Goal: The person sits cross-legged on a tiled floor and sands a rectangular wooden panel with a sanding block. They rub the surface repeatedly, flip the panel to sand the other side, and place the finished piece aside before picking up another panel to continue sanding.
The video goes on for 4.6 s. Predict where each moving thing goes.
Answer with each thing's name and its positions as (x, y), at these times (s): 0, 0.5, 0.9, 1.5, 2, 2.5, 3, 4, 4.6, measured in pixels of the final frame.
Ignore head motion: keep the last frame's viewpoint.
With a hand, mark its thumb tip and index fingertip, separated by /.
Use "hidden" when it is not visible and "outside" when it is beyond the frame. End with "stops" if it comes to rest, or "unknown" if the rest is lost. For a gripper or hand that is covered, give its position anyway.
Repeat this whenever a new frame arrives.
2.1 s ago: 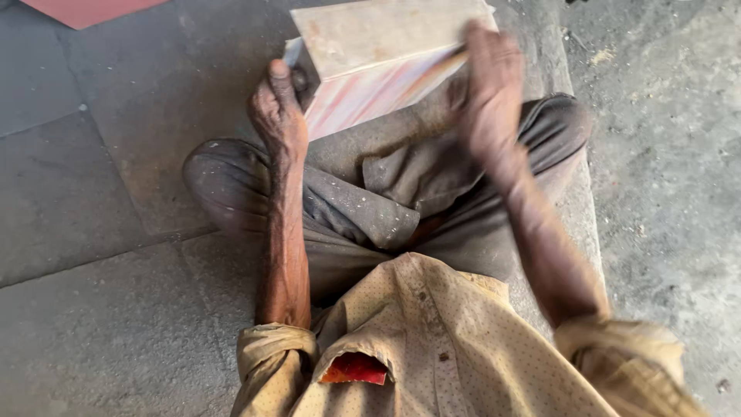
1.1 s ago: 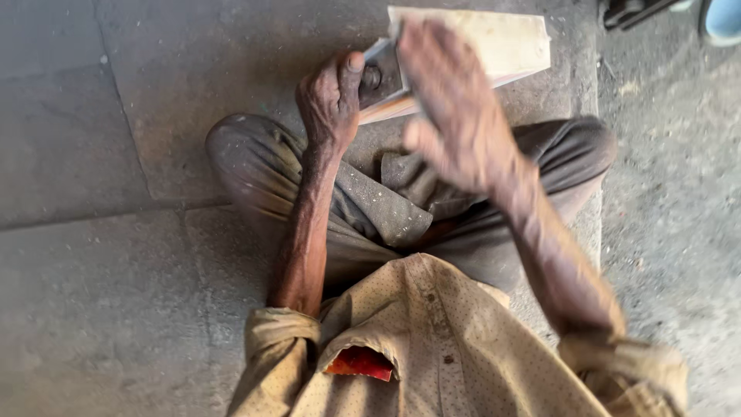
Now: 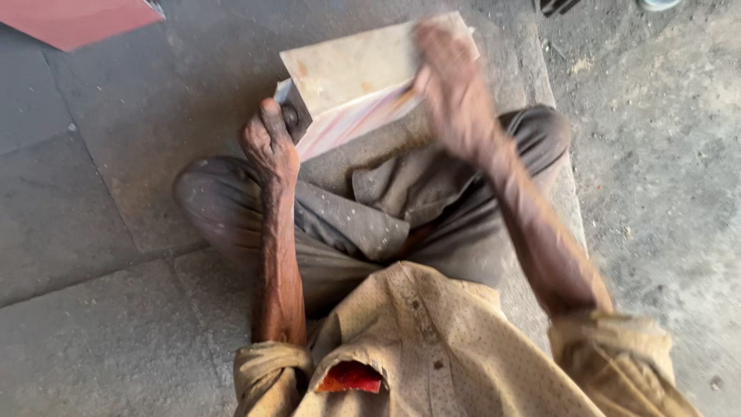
pink-and-white streaked box panel: (368, 87) (356, 84) (333, 76) (343, 89) (337, 91) (336, 86) (342, 86) (339, 83) (343, 78)
piece of sandpaper: hidden hidden hidden hidden (389, 77) (386, 72) hidden hidden (467, 18)
left hand: (269, 105)/(280, 122) (261, 100)/(283, 114) (253, 88)/(280, 97) (252, 89)/(281, 102) (251, 88)/(275, 95) (248, 82)/(273, 91) (252, 84)/(277, 92) (248, 83)/(276, 101) (234, 80)/(265, 101)
right hand: (430, 61)/(436, 22) (359, 123)/(377, 44) (326, 109)/(346, 33) (342, 61)/outside (323, 75)/(347, 5) (332, 74)/(357, 6) (335, 77)/(356, 12) (345, 57)/outside (461, 43)/outside

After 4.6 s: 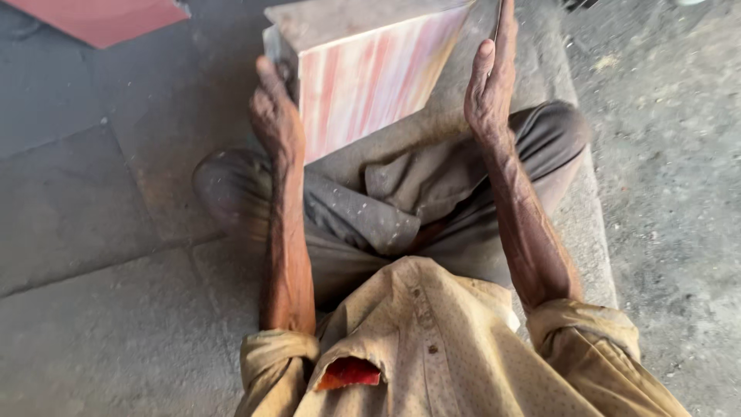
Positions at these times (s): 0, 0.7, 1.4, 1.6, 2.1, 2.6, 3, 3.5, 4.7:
pink-and-white streaked box panel: (370, 75) (387, 74) (399, 84) (393, 85) (388, 87) (429, 70) (416, 75) (408, 84) (407, 82)
piece of sandpaper: (498, 23) (491, 33) (483, 43) (461, 70) (407, 86) (343, 104) (336, 115) (500, 48) (358, 119)
left hand: (268, 71)/(294, 93) (298, 79)/(312, 92) (300, 95)/(312, 116) (295, 92)/(304, 113) (291, 91)/(300, 110) (307, 100)/(319, 114) (306, 104)/(319, 125) (306, 111)/(309, 130) (294, 99)/(310, 119)
right hand: (490, 46)/(511, 2) (423, 78)/(435, 19) (455, 72)/(466, 28) (464, 79)/(471, 42) (468, 63)/(477, 28) (378, 124)/(370, 62) (392, 120)/(386, 64) (505, 71)/(517, 30) (396, 124)/(395, 62)

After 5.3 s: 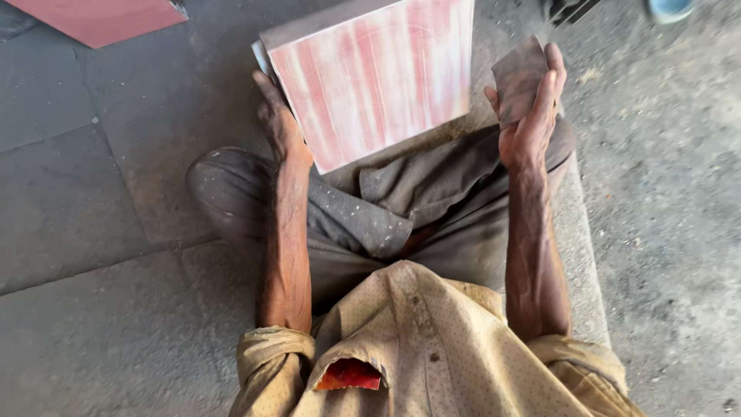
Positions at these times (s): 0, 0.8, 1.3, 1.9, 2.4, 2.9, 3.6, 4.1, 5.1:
piece of sandpaper: (519, 81) (430, 78) (411, 84) (409, 75) (410, 71) (409, 59) outside outside outside
left hand: (261, 78)/(296, 79) (278, 89)/(293, 102) (278, 88)/(289, 100) (278, 93)/(287, 104) (278, 87)/(289, 99) (281, 88)/(290, 101) (279, 82)/(286, 95) stops
right hand: (546, 84)/(551, 55) (422, 83)/(454, 57) (412, 78)/(423, 81) (394, 69)/(422, 60) (398, 70)/(425, 69) (394, 53)/(429, 39) (381, 13)/outside unknown

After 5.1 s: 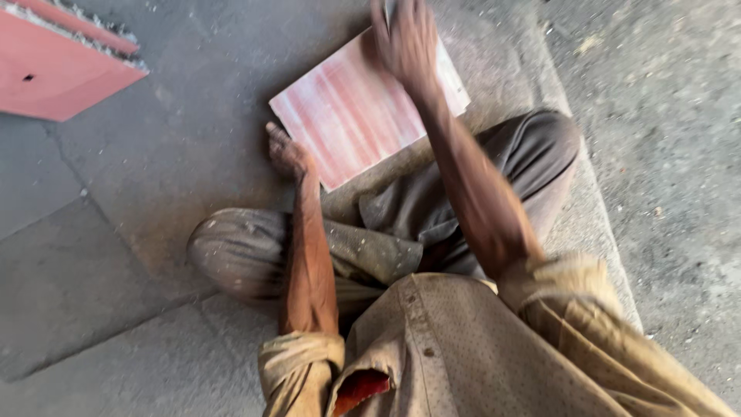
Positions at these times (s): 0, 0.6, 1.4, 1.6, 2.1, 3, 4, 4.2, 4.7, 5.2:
pink-and-white streaked box panel: (368, 104) (367, 102) (362, 106) (362, 105) (361, 102) (352, 98) (349, 98) (352, 99) (346, 93) (344, 92)
piece of sandpaper: (389, 12) (423, 98) (390, 3) (434, 100) (434, 100) (497, 73) (439, 81) hidden hidden hidden
left hand: (272, 125)/(278, 132) (268, 124)/(275, 129) (264, 127)/(271, 133) (262, 129)/(272, 135) (263, 131)/(272, 135) (249, 121)/(265, 127) (249, 121)/(261, 130) (248, 120)/(260, 128) (245, 120)/(256, 128) (245, 118)/(252, 125)
right hand: (380, 24)/(402, 18) (405, 83)/(427, 73) (377, 17)/(398, 14) (411, 81)/(436, 65) (415, 89)/(434, 95) (505, 101)/(496, 61) (453, 100)/(433, 80) (422, 44)/(401, 13) (495, 107)/(456, 86) (417, 35)/(402, 10)

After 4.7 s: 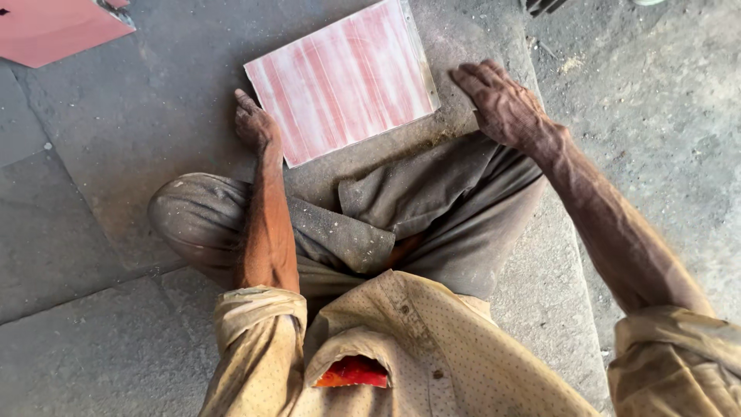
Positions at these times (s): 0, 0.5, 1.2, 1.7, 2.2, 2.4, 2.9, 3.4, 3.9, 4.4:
piece of sandpaper: hidden hidden hidden (443, 72) (440, 93) (438, 100) (391, 88) (407, 95) (397, 69) (364, 15)
left hand: (238, 93)/(249, 105) (239, 90)/(246, 101) (242, 90)/(252, 103) (238, 88)/(248, 101) (240, 89)/(250, 103) (237, 87)/(247, 99) (229, 87)/(239, 98) (234, 91)/(244, 103) (229, 87)/(235, 99) (234, 91)/(241, 106)
right hand: (482, 94)/(446, 70) (412, 20)/outside (432, 72)/(418, 49) (442, 99)/(423, 75) (431, 74)/(422, 51) (460, 121)/(439, 113) (378, 78)/(411, 43) (380, 71)/(411, 68) (387, 70)/(416, 66) (357, 30)/(397, 1)

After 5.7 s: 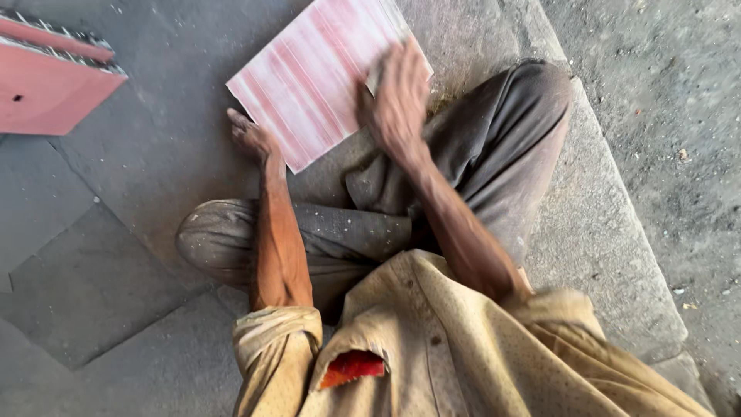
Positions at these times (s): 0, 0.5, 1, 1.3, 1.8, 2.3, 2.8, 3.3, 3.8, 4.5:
piece of sandpaper: (374, 78) (362, 73) (391, 95) (331, 1) (360, 9) (362, 5) (393, 73) (389, 7) hidden hidden
left hand: (232, 118)/(244, 124) (232, 115)/(245, 122) (233, 113)/(245, 120) (232, 112)/(243, 118) (235, 115)/(248, 122) (238, 116)/(249, 122) (239, 117)/(250, 125) (237, 116)/(248, 123) (241, 114)/(257, 121) (245, 113)/(266, 119)
right hand: (360, 85)/(396, 51) (356, 77)/(388, 42) (366, 84)/(399, 49) (326, 21)/outside (343, 10)/outside (359, 25)/outside (371, 61)/(388, 50) (366, 7)/(367, 24) (441, 48)/(407, 23) (482, 80)/(447, 73)

